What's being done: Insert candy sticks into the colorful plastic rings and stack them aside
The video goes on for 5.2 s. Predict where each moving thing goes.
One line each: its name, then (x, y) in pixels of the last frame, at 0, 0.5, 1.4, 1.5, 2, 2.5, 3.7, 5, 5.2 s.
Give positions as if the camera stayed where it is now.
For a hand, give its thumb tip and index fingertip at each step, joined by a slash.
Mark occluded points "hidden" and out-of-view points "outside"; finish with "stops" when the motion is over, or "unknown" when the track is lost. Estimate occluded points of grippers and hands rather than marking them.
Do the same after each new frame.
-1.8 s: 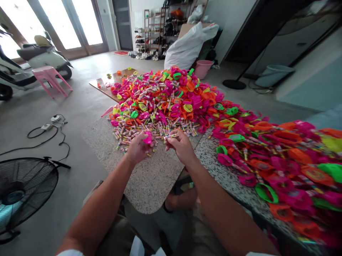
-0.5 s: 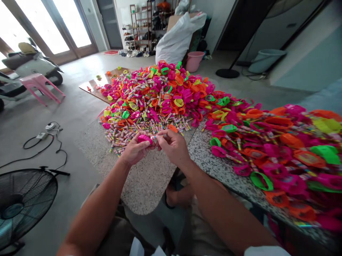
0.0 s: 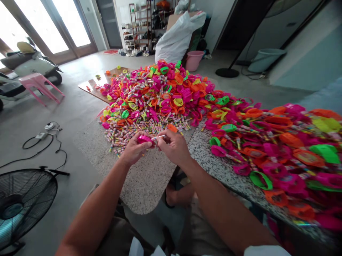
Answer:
pink plastic ring: hidden hidden hidden hidden (182, 122) (150, 146) (148, 140) (155, 146) (155, 148)
wrapped candy stick: hidden hidden hidden hidden hidden hidden (157, 138) (162, 147) (162, 146)
left hand: (151, 143)/(147, 138) (153, 142)/(146, 136) (152, 148)/(155, 146) (152, 148)/(155, 147) (152, 145)/(154, 143) (152, 143)/(151, 143) (151, 140)/(152, 141) (156, 148)/(158, 143) (159, 149)/(158, 144)
right hand: (157, 139)/(156, 139) (155, 139)/(157, 143) (263, 114)/(260, 114) (226, 113)/(223, 114) (180, 125)/(183, 126) (165, 133)/(166, 132) (156, 141)/(157, 140) (158, 147)/(157, 147) (158, 146)/(158, 146)

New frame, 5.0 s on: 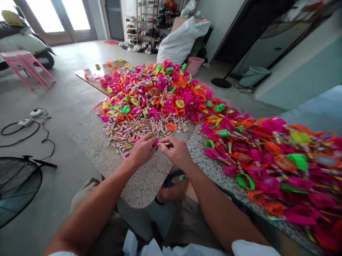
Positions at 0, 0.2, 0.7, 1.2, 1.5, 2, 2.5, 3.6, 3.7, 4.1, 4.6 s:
pink plastic ring: (156, 143) (156, 145) (155, 145) (156, 145) (158, 145) (159, 147) (198, 124) hidden hidden hidden hidden
wrapped candy stick: (164, 144) (164, 143) (165, 142) (164, 142) (165, 142) (167, 142) (209, 127) hidden hidden hidden hidden
orange plastic ring: (172, 127) (172, 127) (172, 127) (172, 127) (172, 127) (172, 127) (172, 127) (168, 127) (165, 128) (152, 145) (150, 144)
left hand: (157, 144)/(160, 140) (160, 146)/(160, 141) (161, 145)/(158, 144) (161, 146)/(157, 146) (161, 146)/(158, 147) (163, 145)/(161, 144) (162, 144)/(159, 127) (154, 143)/(158, 139) (154, 142)/(158, 135) (152, 140)/(154, 140) (152, 143)/(148, 144)
right hand: (161, 144)/(159, 144) (161, 143)/(160, 143) (161, 143)/(159, 143) (161, 143)/(160, 143) (162, 143)/(160, 143) (164, 143)/(162, 142) (208, 127)/(204, 124) (168, 129)/(168, 131) (167, 130)/(166, 133) (162, 136)/(160, 138) (169, 132)/(168, 133)

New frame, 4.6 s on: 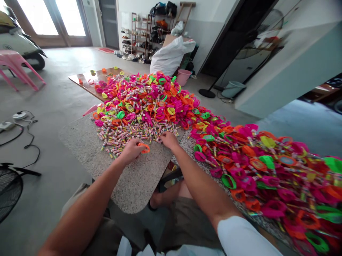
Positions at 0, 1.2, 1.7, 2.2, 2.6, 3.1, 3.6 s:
orange plastic ring: (144, 148) (146, 140) (148, 142) (147, 143) (147, 146) stops
wrapped candy stick: hidden (162, 135) (158, 139) (157, 140) (156, 141) stops
left hand: (146, 148)/(142, 148) (150, 143)/(146, 146) (154, 144)/(151, 145) (154, 146)/(149, 146) (153, 146)/(148, 146) (153, 145)/(146, 147) (152, 145)/(147, 141)
right hand: (161, 137)/(160, 138) (161, 132)/(162, 136) (155, 141)/(155, 139) (154, 144)/(154, 142) (153, 144)/(153, 143) stops

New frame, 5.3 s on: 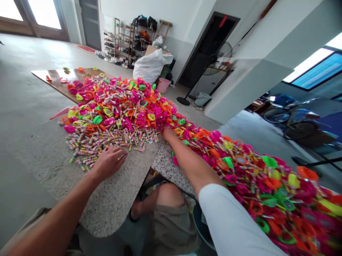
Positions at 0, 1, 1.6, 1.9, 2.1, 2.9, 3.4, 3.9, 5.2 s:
left hand: (126, 155)/(128, 156) (122, 151)/(123, 143) (127, 158)/(130, 155) (131, 158)/(128, 156) (124, 151)/(121, 153) (127, 154)/(124, 157) (130, 156)/(130, 155) (132, 155)/(131, 155) (132, 155)/(128, 154)
right hand: (162, 132)/(164, 128) (129, 156)/(124, 145) (132, 154)/(128, 152) (130, 154)/(126, 151) (138, 148)/(135, 146) (136, 150)/(138, 149) (134, 151)/(136, 152) (136, 150)/(138, 152) (134, 150)/(137, 154)

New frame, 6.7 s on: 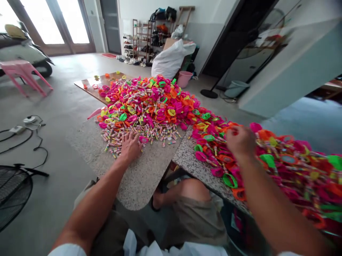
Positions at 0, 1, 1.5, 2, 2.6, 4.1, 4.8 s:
pink plastic ring: hidden (145, 137) (150, 139) (146, 135) (149, 138) (154, 143) (153, 149)
wrapped candy stick: hidden (154, 144) (159, 143) (162, 142) (165, 139) (162, 144) (160, 147)
left hand: (141, 144)/(141, 135) (145, 141)/(144, 139) (154, 140)/(152, 142) (144, 135)/(150, 135) (149, 140)/(149, 137) (158, 147)/(156, 145) (160, 151)/(151, 152)
right hand: (229, 130)/(223, 130) (152, 142)/(154, 142) (157, 143)/(154, 141) (159, 144)/(157, 141) (163, 142)/(160, 136) (161, 143)/(159, 143) (162, 143)/(160, 145)

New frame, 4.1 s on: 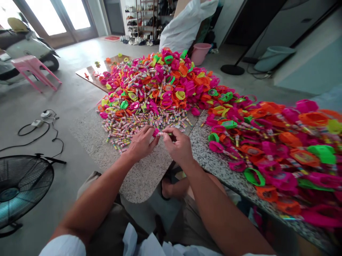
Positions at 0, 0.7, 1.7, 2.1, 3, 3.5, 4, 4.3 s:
pink plastic ring: (156, 133) (154, 139) (154, 138) (155, 141) (154, 142) (184, 120) hidden hidden
wrapped candy stick: (165, 134) (162, 137) (162, 135) (162, 136) (163, 136) (195, 121) hidden hidden
left hand: (161, 137)/(159, 135) (163, 142)/(152, 144) (161, 139)/(158, 136) (162, 140)/(158, 141) (161, 139)/(159, 139) (160, 135)/(155, 120) (144, 136)/(146, 135) (136, 130)/(137, 132)
right hand: (164, 133)/(162, 133) (164, 132)/(163, 135) (165, 131)/(163, 134) (164, 132)/(162, 134) (164, 132)/(164, 134) (200, 119)/(195, 119) (316, 124)/(304, 122) (180, 132)/(179, 132)

